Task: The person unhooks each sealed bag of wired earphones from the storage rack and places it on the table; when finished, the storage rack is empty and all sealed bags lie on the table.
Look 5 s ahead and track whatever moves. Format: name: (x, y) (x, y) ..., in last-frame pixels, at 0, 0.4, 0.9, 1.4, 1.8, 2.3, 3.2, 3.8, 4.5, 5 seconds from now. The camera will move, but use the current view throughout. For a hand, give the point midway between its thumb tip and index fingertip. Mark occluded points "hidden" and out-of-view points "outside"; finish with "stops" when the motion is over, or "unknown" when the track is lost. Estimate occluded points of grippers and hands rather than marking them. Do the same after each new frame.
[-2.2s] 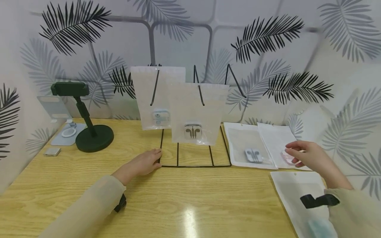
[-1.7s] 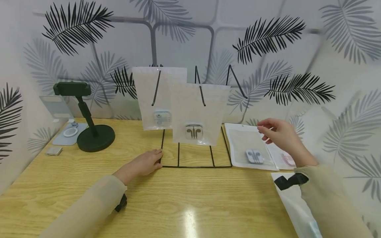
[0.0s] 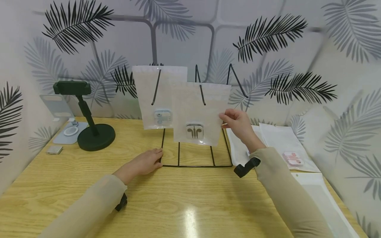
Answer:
sealed bag of black earphones: (199, 114) (200, 114) (200, 115) (202, 118) (203, 120) (204, 123) (207, 131) (208, 135) (209, 137) (209, 140)
right hand: (218, 116) (218, 116) (218, 117) (220, 119) (221, 122) (222, 126) (226, 133) (228, 137) (229, 140) (231, 142)

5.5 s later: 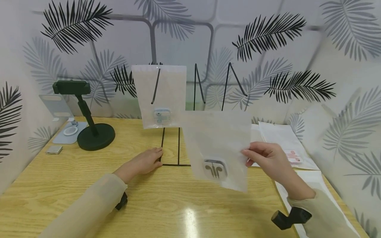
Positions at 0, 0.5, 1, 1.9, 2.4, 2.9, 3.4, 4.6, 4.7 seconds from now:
sealed bag of black earphones: (218, 149) (230, 167) (243, 184) (248, 201) (254, 208) (254, 209) (248, 209) stops
right hand: (240, 150) (252, 165) (263, 179) (266, 187) (270, 194) (269, 194) (270, 193) (247, 157) (240, 152)

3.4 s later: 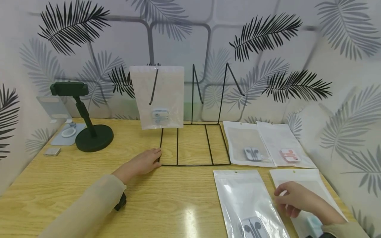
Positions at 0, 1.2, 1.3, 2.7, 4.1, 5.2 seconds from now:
right hand: (268, 192) (245, 156) (238, 151) (221, 160) stops

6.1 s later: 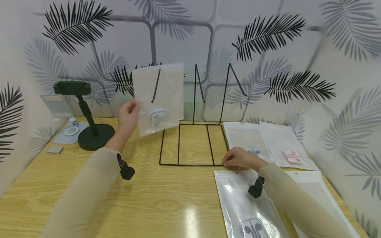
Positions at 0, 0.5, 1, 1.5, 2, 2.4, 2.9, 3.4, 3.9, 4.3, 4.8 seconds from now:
sealed bag of light blue earphones: (158, 101) (157, 104) (157, 108) (156, 112) (155, 117) (156, 122) (154, 129) (153, 137) (153, 141) (171, 161) (186, 190)
left hand: (145, 105) (144, 107) (143, 110) (142, 114) (140, 119) (140, 123) (138, 130) (136, 139) (137, 143) (151, 158) (166, 181)

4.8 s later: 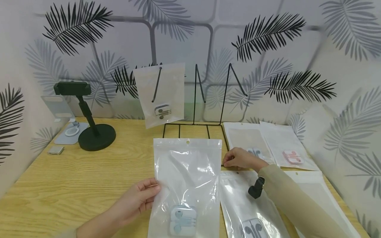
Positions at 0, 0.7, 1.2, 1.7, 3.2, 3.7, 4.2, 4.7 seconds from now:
sealed bag of light blue earphones: (186, 190) (186, 202) (185, 204) (188, 208) (191, 208) (191, 208) stops
left hand: (166, 181) (168, 192) (166, 193) (169, 199) (166, 191) (170, 195) (170, 198) (168, 200)

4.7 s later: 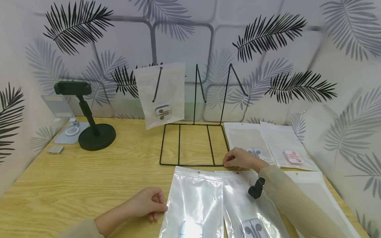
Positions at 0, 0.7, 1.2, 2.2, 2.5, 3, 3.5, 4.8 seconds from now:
sealed bag of black earphones: (161, 95) (161, 95) (161, 95) (161, 95) (161, 95) (161, 96) (161, 96) (160, 104)
left hand: (168, 200) (164, 202) (155, 160) (137, 99) (141, 98) (153, 98) (152, 100) (145, 103)

